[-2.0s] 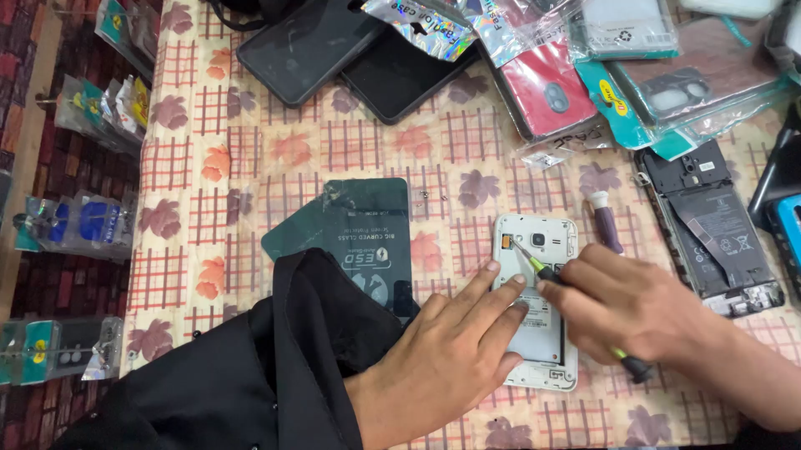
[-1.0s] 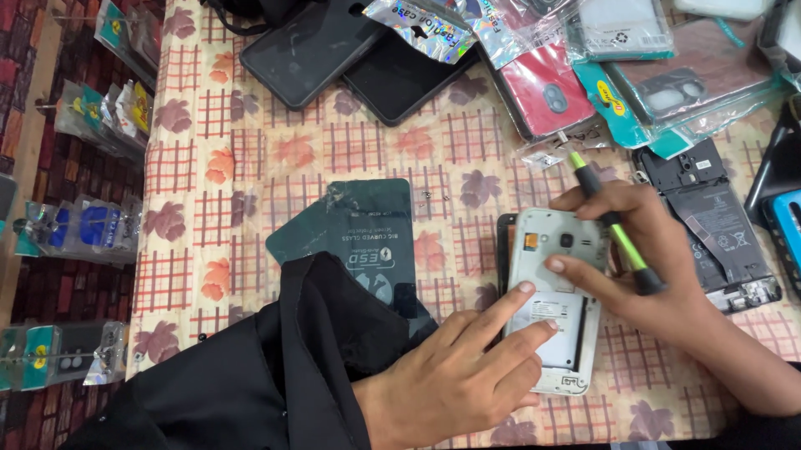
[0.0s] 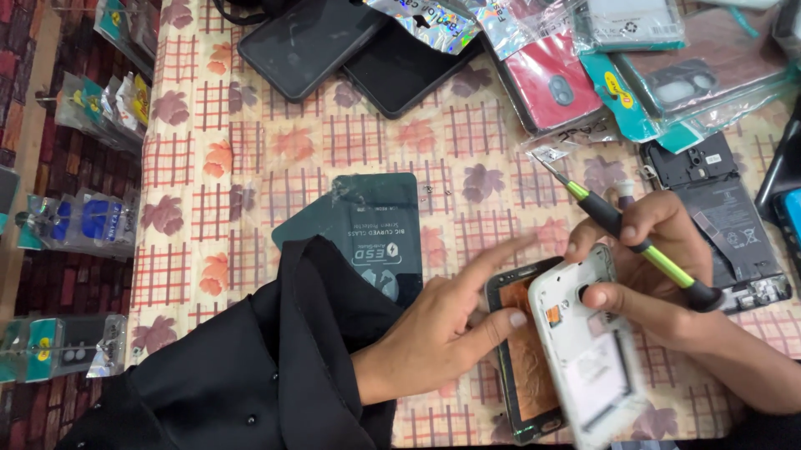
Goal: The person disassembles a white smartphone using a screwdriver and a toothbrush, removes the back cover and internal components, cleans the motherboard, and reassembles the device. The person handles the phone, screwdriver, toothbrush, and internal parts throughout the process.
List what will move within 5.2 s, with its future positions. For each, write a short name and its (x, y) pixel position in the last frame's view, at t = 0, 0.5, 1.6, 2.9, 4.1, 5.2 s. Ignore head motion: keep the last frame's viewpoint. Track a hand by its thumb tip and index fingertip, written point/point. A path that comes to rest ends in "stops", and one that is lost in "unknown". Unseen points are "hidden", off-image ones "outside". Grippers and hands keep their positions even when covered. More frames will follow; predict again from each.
green and black screwdriver: (623, 230) (630, 217) (659, 218) (715, 142) (597, 238) (613, 234)
white smartphone housing frame: (588, 344) (587, 323) (624, 349) (646, 250) (535, 279) (544, 275)
copper-backed phone display panel: (532, 350) (529, 354) (531, 359) (370, 99) stops
left hand: (520, 317)/(530, 238) (511, 304)/(517, 281) (525, 305)/(530, 293) (360, 139)/(311, 69) (521, 297)/(479, 285) (533, 300)/(519, 264)
right hand: (589, 294)/(628, 240) (580, 257)/(619, 211) (624, 264)/(659, 219) (669, 163)/(709, 127) (553, 300)/(603, 225) (558, 281)/(624, 239)

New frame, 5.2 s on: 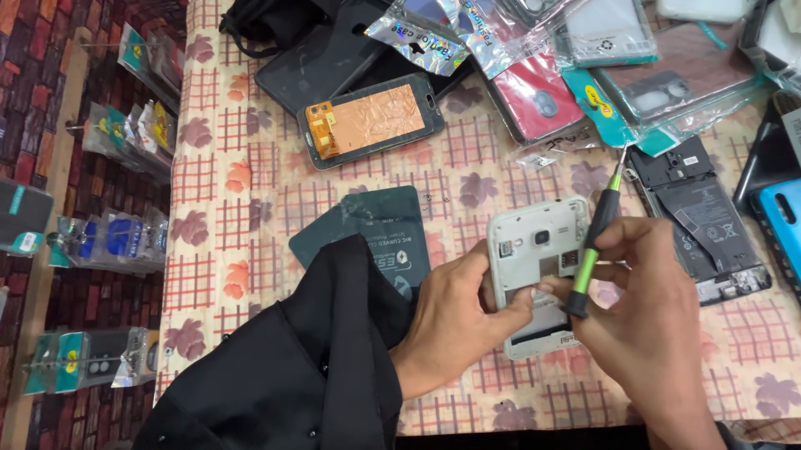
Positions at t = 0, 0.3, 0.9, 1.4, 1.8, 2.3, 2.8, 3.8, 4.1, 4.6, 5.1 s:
green and black screwdriver: (598, 235) (594, 233) (628, 224) (584, 205) (599, 213) (660, 190) (705, 301) (653, 256) (725, 272) (711, 257) (705, 241)
white smartphone housing frame: (538, 275) (534, 273) (539, 290) (521, 307) (534, 312) (554, 268) (575, 268) (554, 248) (558, 255) (557, 260) (564, 257)
left hand: (529, 298)/(515, 265) (526, 297)/(508, 267) (522, 306)/(523, 279) (515, 314)/(525, 281) (521, 328)/(530, 276) (514, 298)/(516, 273) (503, 266)/(454, 259) (511, 292)/(515, 256) (511, 285)/(488, 265) (516, 289)/(485, 283) (519, 284)/(496, 266)
right hand: (552, 280)/(609, 239) (568, 280)/(595, 245) (591, 267)/(624, 220) (552, 265)/(532, 232) (557, 278)/(538, 242) (598, 254)/(587, 226) (578, 285)/(691, 258) (548, 287)/(594, 235) (545, 280)/(595, 255) (554, 279)/(601, 269) (554, 289)/(595, 273)

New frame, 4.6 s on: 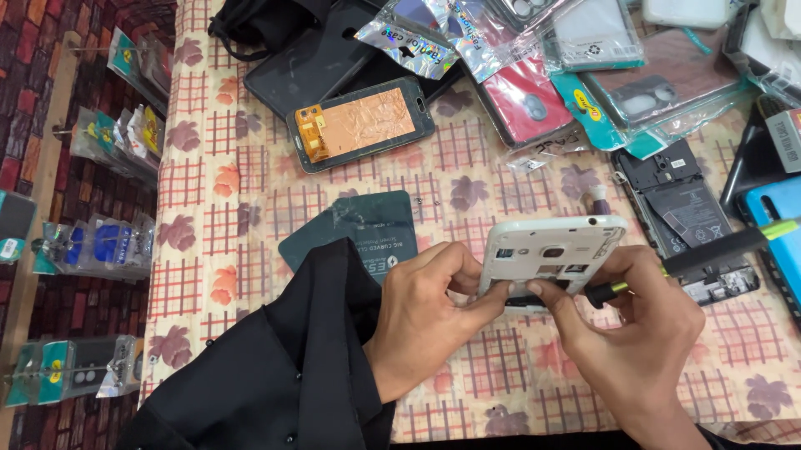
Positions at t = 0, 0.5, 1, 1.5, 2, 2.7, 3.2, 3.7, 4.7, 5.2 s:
green and black screwdriver: (698, 259) (692, 243) (615, 285) (680, 276) (644, 258) (621, 269) (597, 287) (570, 293) stops
white smartphone housing frame: (547, 262) (554, 260) (525, 253) (534, 261) (529, 254) (498, 277) (496, 274) (492, 270) (486, 266) (482, 269)
left hand: (506, 292)/(475, 286) (509, 287)/(486, 269) (493, 274)/(501, 237) (507, 298)/(501, 280) (500, 272)/(487, 257) (481, 320)/(520, 243) (510, 340)/(527, 253) (513, 337)/(524, 248) (506, 331)/(519, 260) (504, 331)/(519, 317)
right hand: (544, 282)/(591, 271) (544, 292)/(585, 276) (564, 313)/(563, 254) (530, 288)/(592, 247) (557, 302)/(572, 260) (522, 342)/(544, 255) (529, 341)/(531, 271) (540, 327)/(524, 278) (542, 323)/(524, 278) (538, 324)/(524, 287)

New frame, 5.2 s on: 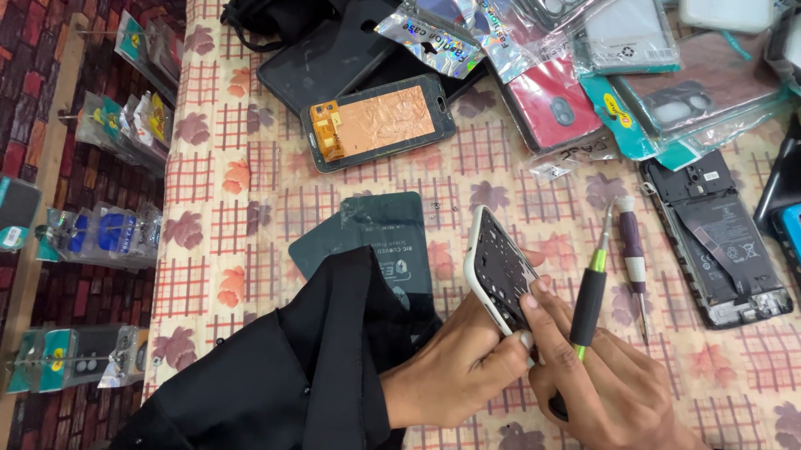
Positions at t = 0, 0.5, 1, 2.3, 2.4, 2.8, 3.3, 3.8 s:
green and black screwdriver: (586, 310) (589, 315) (648, 328) (625, 292) (627, 292) (629, 296) (639, 301) (620, 268)
white smartphone housing frame: (498, 278) (502, 279) (551, 305) (555, 319) (556, 322) (559, 319) (558, 320) (552, 319)
left hand: (521, 343)/(535, 328) (522, 346)/(537, 326) (494, 268)/(493, 222) (500, 286)/(512, 247) (494, 288)/(514, 248) (500, 288)/(512, 254) (502, 284)/(513, 247) (529, 343)/(511, 245)
right hand: (555, 337)/(544, 299) (563, 337)/(546, 299) (621, 335)/(603, 300) (620, 341)/(605, 294) (620, 345)/(606, 291) (623, 336)/(610, 286) (632, 346)/(613, 295) (561, 338)/(581, 285)

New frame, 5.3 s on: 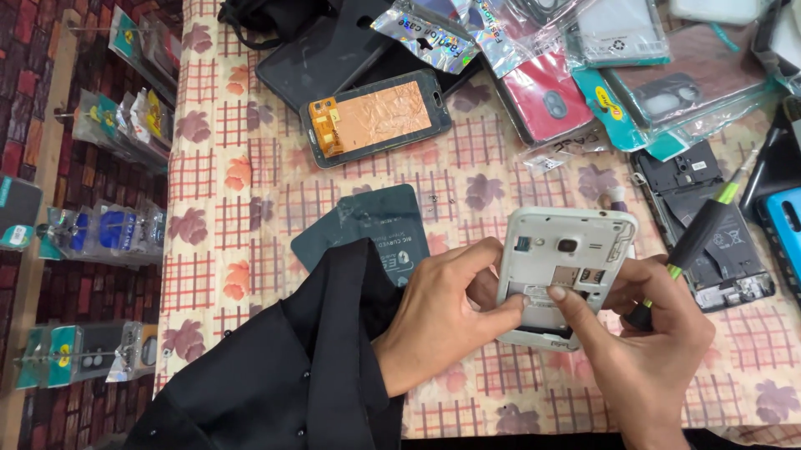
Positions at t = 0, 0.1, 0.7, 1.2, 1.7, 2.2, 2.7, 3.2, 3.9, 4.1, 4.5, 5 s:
green and black screwdriver: (692, 244) (691, 244) (713, 253) (698, 277) (644, 287) (645, 302) (623, 319) (642, 302) (666, 280) (654, 274) (701, 245) (615, 219)
white smartphone housing frame: (561, 276) (562, 278) (595, 276) (591, 281) (574, 272) (574, 279) (551, 302) (554, 329) (443, 267) (440, 263) (473, 303) (512, 361)
blue-green phone motherboard assembly: hidden hidden hidden hidden hidden hidden hidden (528, 360) (586, 278) (557, 289) (550, 281) (550, 281)
left hand: (517, 304)/(508, 274) (518, 302)/(505, 277) (521, 314)/(504, 296) (507, 303)/(477, 295) (518, 293)/(489, 300) (521, 298)/(494, 296) (516, 290)/(494, 293) (513, 304)/(499, 307) (480, 255)/(505, 275) (483, 255)/(512, 285) (523, 303)/(520, 330) (533, 360)/(513, 359)
right hand: (562, 293)/(593, 278) (560, 295)/(595, 275) (582, 287)/(627, 276) (561, 309)/(645, 269) (620, 282)/(619, 255) (615, 308)/(617, 247) (575, 380)/(598, 267) (537, 422)/(583, 268) (605, 321)/(641, 229) (571, 319)/(597, 238) (608, 294)/(635, 235) (550, 308)/(553, 271)

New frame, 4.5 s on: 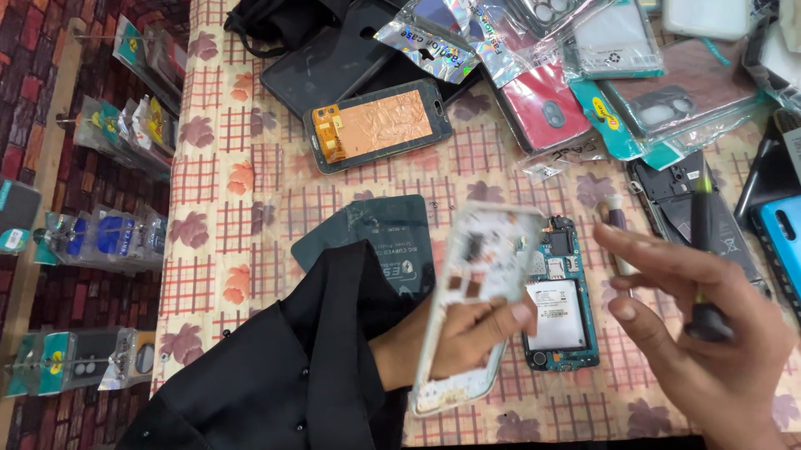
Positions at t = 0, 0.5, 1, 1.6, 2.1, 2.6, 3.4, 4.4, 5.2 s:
green and black screwdriver: (702, 250) (618, 225) (618, 206) (691, 87) (676, 116) (638, 186) (651, 283) (605, 385) (623, 333)
white smartphone housing frame: (476, 307) (515, 366) (505, 334) (483, 177) (340, 140) stops
left hand: (528, 307)/(524, 334) (537, 364)/(517, 363) (544, 364)/(535, 382) (423, 183)/(441, 181) (306, 124)/(296, 117) (485, 240)/(478, 195) (538, 378)/(551, 303) (527, 357)/(541, 328) (542, 344)/(539, 301)
right hand: (612, 297)/(638, 240) (554, 311)/(558, 275) (598, 268)/(578, 218) (621, 173)/(625, 143) (599, 198)/(632, 125) (617, 232)/(625, 167) (632, 278)/(618, 284) (596, 360)/(613, 379) (589, 357)/(609, 327)

